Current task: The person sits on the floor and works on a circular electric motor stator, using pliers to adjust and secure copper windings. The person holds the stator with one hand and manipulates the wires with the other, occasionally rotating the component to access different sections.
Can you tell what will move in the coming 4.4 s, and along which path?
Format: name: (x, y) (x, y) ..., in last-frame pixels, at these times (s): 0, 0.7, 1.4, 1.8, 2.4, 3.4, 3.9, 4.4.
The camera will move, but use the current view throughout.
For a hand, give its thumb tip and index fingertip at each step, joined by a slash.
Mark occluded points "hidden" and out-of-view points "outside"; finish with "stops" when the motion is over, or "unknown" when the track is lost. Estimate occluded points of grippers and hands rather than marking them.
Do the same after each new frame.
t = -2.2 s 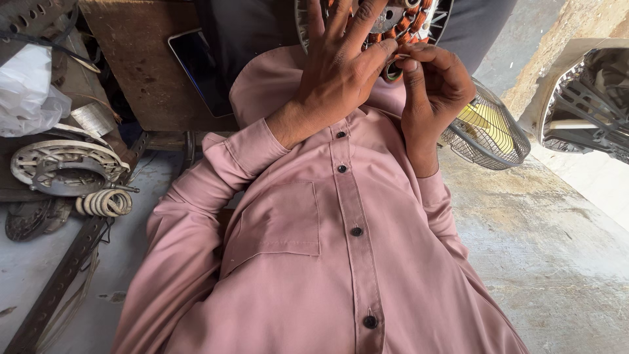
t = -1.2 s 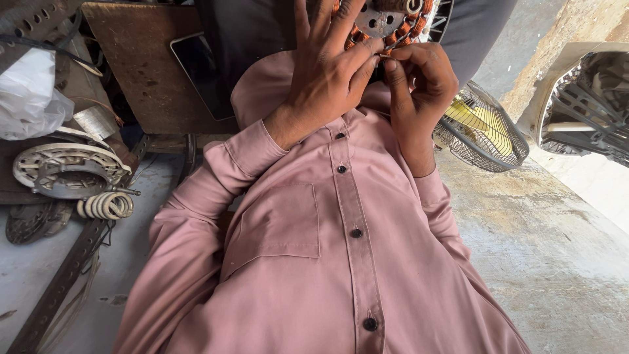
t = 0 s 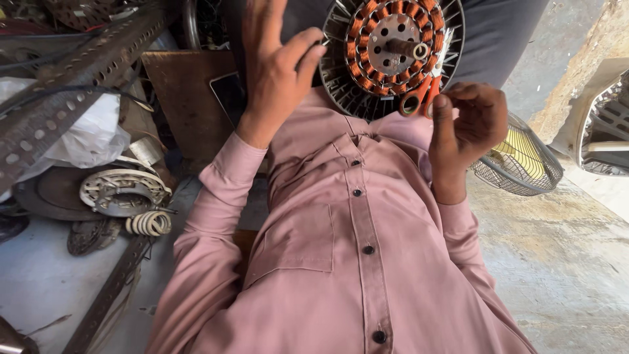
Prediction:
motor stator with copper windings in round housing: (394, 45) (394, 45) (397, 30) (396, 27) (408, 27) (397, 32) (392, 34) (392, 35)
small white insulation strip: (323, 41) (381, 118) (477, 78) (471, 78) (462, 79) (439, 62) (429, 59) (424, 60)
left hand: (321, 48)/(317, 35) (384, 116)/(378, 113) (396, 60)/(408, 49) (398, 49)/(401, 46) (407, 66)/(406, 54) (410, 65)/(411, 59) (406, 63)/(411, 50) (407, 63)/(412, 49)
right hand: (443, 92)/(462, 94) (389, 121)/(392, 113) (475, 78)/(479, 74) (472, 79)/(476, 77) (463, 81)/(467, 76) (444, 61)/(448, 58) (435, 59)/(440, 54) (430, 60)/(435, 53)

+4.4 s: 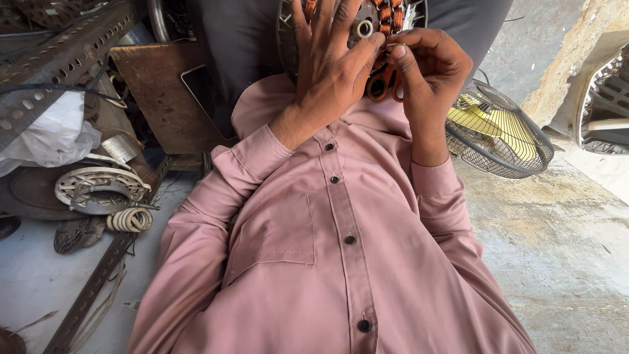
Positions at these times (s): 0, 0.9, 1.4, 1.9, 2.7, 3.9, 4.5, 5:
small white insulation strip: hidden hidden hidden (294, 37) hidden (399, 53) (406, 44) (403, 42)
left hand: (374, 48)/(379, 32) (283, 34)/(281, 21) (300, 24)/(294, 14) (288, 35)/(282, 25) (358, 84)/(348, 71) (379, 54)/(376, 48) (382, 48)/(380, 43) (381, 49)/(381, 39)
right hand: (396, 44)/(400, 37) (373, 56)/(383, 44) (425, 59)/(434, 54) (444, 59)/(451, 57) (388, 101)/(392, 98) (408, 55)/(412, 51) (408, 46)/(408, 39) (403, 45)/(404, 39)

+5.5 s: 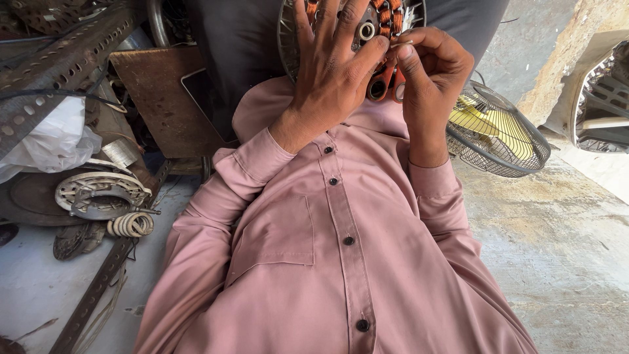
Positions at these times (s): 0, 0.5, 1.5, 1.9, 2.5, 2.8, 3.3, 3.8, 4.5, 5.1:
motor stator with copper windings in round housing: (354, 23) (355, 24) (354, 25) (355, 26) (355, 27) (355, 26) (357, 25) (359, 23) (354, 28) (359, 10)
left hand: (377, 52)/(377, 43) (378, 57)/(378, 34) (365, 60)/(363, 49) (372, 63)/(360, 55) (364, 68)/(360, 57) (362, 68)/(362, 58) (339, 69)/(335, 54) (352, 50)/(348, 48) (371, 36)/(382, 8) (361, 22)/outside
right hand: (401, 47)/(402, 40) (394, 49)/(397, 45) (368, 62)/(373, 57) (370, 61)/(377, 56) (379, 58)/(384, 57) (368, 75)/(368, 65) (410, 61)/(418, 50) (398, 68)/(412, 58) (390, 75)/(405, 47) (400, 64)/(419, 45)

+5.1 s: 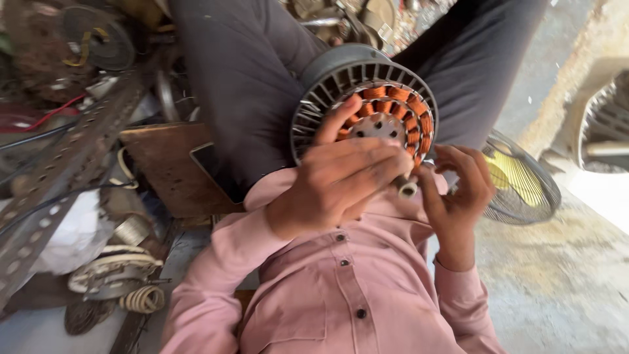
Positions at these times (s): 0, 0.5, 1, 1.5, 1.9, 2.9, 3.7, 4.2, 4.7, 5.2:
small white insulation strip: hidden hidden hidden hidden (400, 208) (447, 158) (433, 167) (430, 167) (432, 165) (434, 164)
left hand: (388, 175)/(408, 158) (291, 132)/(290, 132) (303, 135)/(304, 128) (328, 186)/(328, 186) (406, 210)/(404, 202) (420, 165)/(418, 159) (413, 164)/(417, 150) (413, 163)/(414, 151) (413, 166)/(417, 152) (423, 177)/(421, 167)
right hand: (418, 166)/(436, 150) (446, 171)/(463, 163) (450, 178)/(464, 173) (436, 208)/(442, 198) (414, 211)/(416, 212) (446, 160)/(458, 155) (440, 169)/(445, 169) (437, 168)/(442, 171) (438, 167)/(444, 168) (441, 167)/(448, 165)

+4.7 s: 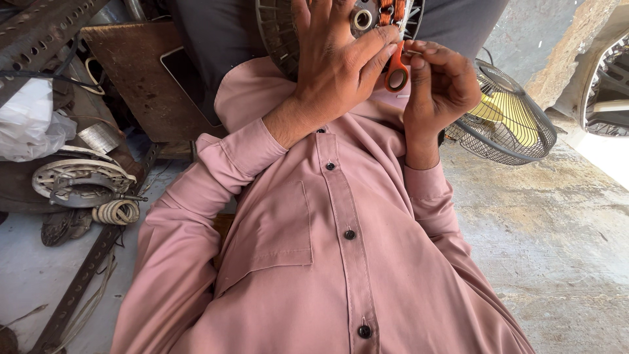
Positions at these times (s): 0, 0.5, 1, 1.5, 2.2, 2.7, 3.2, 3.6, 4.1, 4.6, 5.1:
left hand: (390, 47)/(394, 27) (400, 57)/(398, 41) (389, 50)/(395, 30) (386, 50)/(392, 31) (385, 51)/(389, 32) (385, 50)/(389, 32) (384, 49)/(388, 32) (384, 50)/(389, 32) (383, 47)/(392, 29) (349, 62)/(351, 49) (376, 25)/outside
right hand: (419, 55)/(426, 55) (423, 54)/(431, 51) (419, 52)/(428, 49) (414, 50)/(422, 47) (418, 50)/(425, 48) (415, 49)/(424, 46) (413, 49)/(421, 47) (417, 49)/(425, 48) (410, 49)/(417, 47) (393, 46)/(417, 27) (387, 52)/(395, 48)

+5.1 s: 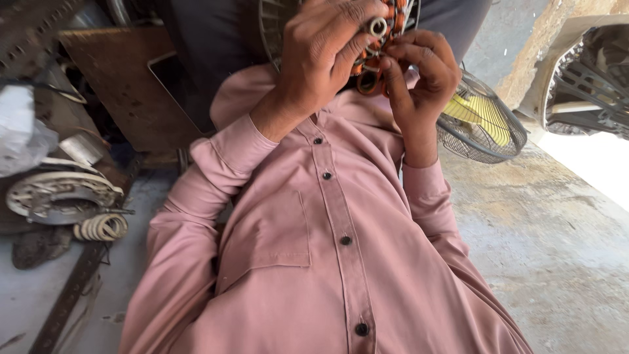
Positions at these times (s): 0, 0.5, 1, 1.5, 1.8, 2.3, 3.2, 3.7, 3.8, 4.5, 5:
motor stator with copper windings in round housing: (359, 18) (365, 6) (362, 1) outside (359, 0) outside outside outside outside (351, 10) (354, 17)
left hand: (376, 28)/(381, 1) (376, 86)/(371, 63) (362, 55)/(357, 46) (378, 59)/(377, 53) (363, 47)/(360, 40) (359, 46)/(364, 37) (368, 31)/(367, 29) (372, 39)/(373, 29) (375, 55)/(373, 43) (363, 46)/(363, 45) (352, 58)/(359, 38)
right hand: (382, 54)/(390, 51) (402, 52)/(409, 41) (403, 46)/(409, 38) (386, 42)/(394, 20) (374, 46)/(385, 30) (367, 46)/(386, 33) (380, 53)/(389, 45) (380, 56)/(388, 44) (396, 46)/(400, 24) (383, 50)/(384, 46) (370, 80)/(360, 60)

